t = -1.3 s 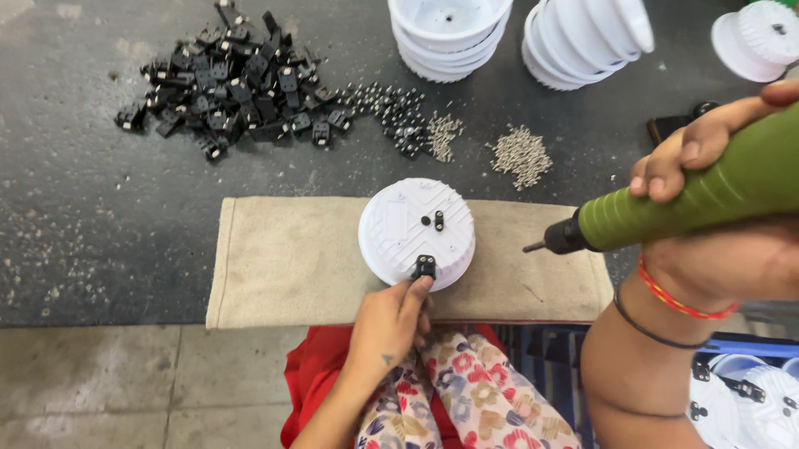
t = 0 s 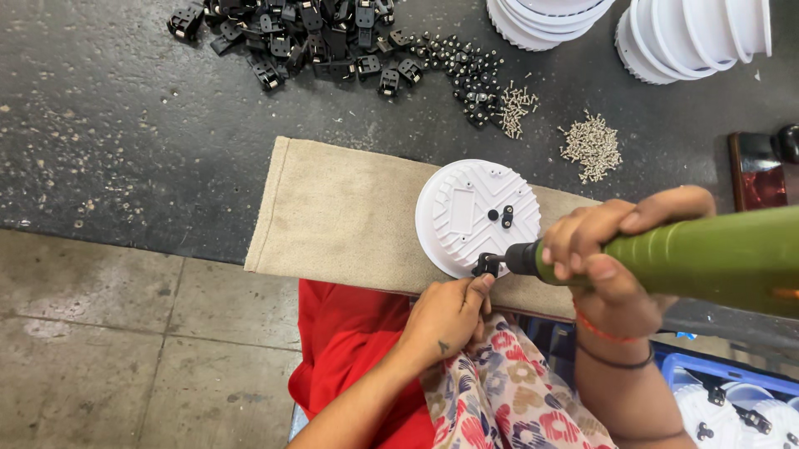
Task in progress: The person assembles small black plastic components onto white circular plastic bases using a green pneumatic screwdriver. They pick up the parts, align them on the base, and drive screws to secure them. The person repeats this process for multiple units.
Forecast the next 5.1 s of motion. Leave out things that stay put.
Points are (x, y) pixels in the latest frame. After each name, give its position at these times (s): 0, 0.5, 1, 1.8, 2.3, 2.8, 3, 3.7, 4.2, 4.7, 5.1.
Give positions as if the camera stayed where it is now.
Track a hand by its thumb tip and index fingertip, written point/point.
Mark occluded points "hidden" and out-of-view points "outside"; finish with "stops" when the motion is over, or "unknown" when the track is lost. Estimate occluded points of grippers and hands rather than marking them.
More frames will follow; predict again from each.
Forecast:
green pneumatic screwdriver: (668, 259) (695, 245) (709, 266) (668, 256) (653, 259) (665, 254) (669, 236) (762, 210) outside (737, 218) (696, 229)
small black plastic component: (487, 264) (484, 261) (481, 261) (486, 262) (487, 262) (490, 264) (488, 262) (470, 236) (457, 254) (480, 256) (486, 256)
left hand: (487, 275)/(481, 316) (484, 270)/(479, 311) (481, 270)/(476, 312) (486, 273)/(480, 312) (487, 272)/(481, 313) (489, 274)/(483, 315) (487, 272)/(481, 312) (470, 253)/(465, 289) (458, 264)/(460, 292) (481, 267)/(477, 300) (486, 268)/(481, 300)
right hand: (599, 253)/(646, 220) (715, 261)/(743, 191) (776, 252)/(767, 244) (781, 276)/(738, 215) (691, 255)/(710, 219) (638, 243)/(681, 211) (630, 224)/(667, 196) outside outside (653, 208)/(708, 185) (611, 217)/(660, 191)

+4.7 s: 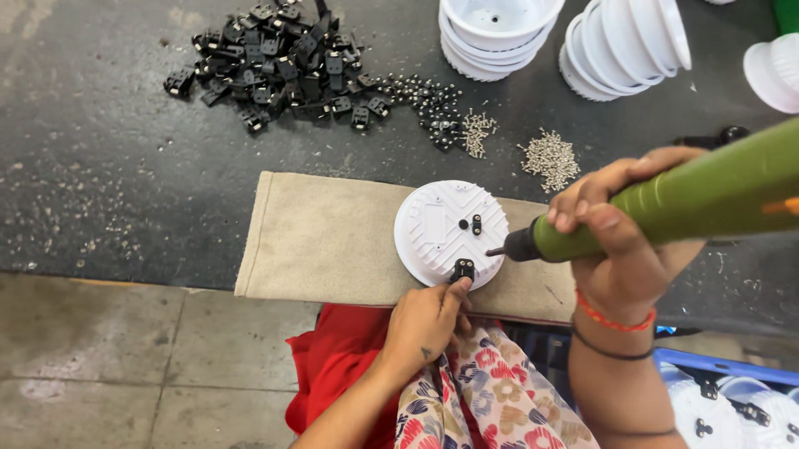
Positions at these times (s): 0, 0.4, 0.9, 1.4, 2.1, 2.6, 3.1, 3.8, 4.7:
green pneumatic screwdriver: (668, 206) (643, 219) (627, 199) (615, 211) (611, 208) (626, 210) (636, 237) (625, 233) (731, 184)
small black plastic component: (463, 271) (469, 270) (469, 270) (477, 269) hidden hidden (470, 277) (472, 279) (501, 303)
left hand: (464, 281)/(465, 315) (469, 281)/(469, 314) (474, 283)/(441, 303) (466, 272)/(464, 270) (495, 277)/(493, 277) (489, 275)/(490, 265) (463, 272)/(467, 254) (461, 273)/(466, 261) (491, 353)/(490, 337)
right hand: (597, 205)/(640, 180) (565, 217)/(603, 190) (544, 216)/(578, 189) (612, 210)/(638, 179) (627, 200)/(632, 186) (620, 201)/(657, 176) (581, 231)/(624, 204) (555, 242)/(592, 201) (716, 219)/(736, 167)

